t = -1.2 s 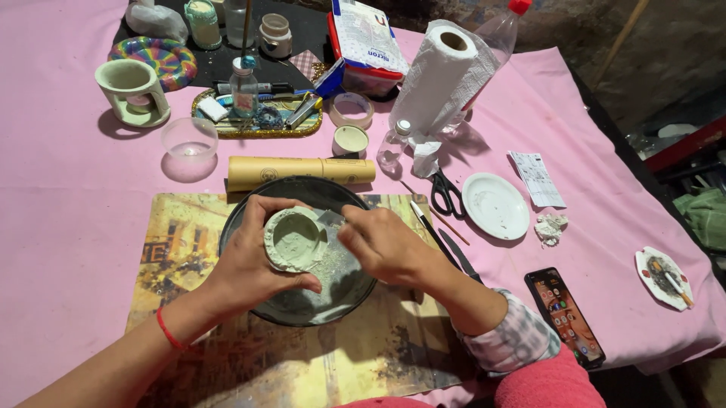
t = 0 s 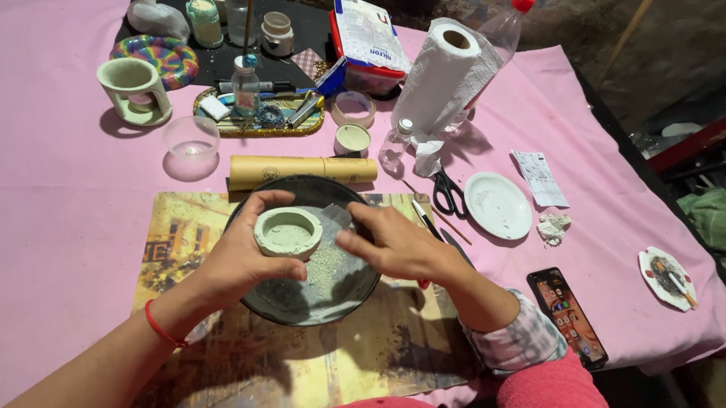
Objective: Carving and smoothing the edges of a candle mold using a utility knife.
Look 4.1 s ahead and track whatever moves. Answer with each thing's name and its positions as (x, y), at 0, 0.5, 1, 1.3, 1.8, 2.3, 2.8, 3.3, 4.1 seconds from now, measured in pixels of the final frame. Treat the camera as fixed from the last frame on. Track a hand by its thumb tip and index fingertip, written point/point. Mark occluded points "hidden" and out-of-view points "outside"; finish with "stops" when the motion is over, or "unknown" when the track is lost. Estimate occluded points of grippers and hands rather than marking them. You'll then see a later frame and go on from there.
small pale green round mold: (288, 235) (304, 258) (304, 261) (302, 259) stops
small flat gray scraping blade: (337, 216) (327, 236) (323, 238) stops
left hand: (305, 271)/(292, 202) (316, 303)/(307, 230) (314, 300)/(315, 236) (315, 297)/(315, 237) (315, 296)/(313, 239) (311, 292)/(311, 237) (314, 290)/(312, 236) stops
right hand: (338, 240)/(355, 231) (329, 295)/(348, 255) (324, 296)/(347, 252) (319, 295)/(347, 254) (319, 292)/(345, 250) (316, 284)/(346, 248) (316, 282)/(347, 252) (318, 292)/(348, 253) (315, 286)/(346, 255)

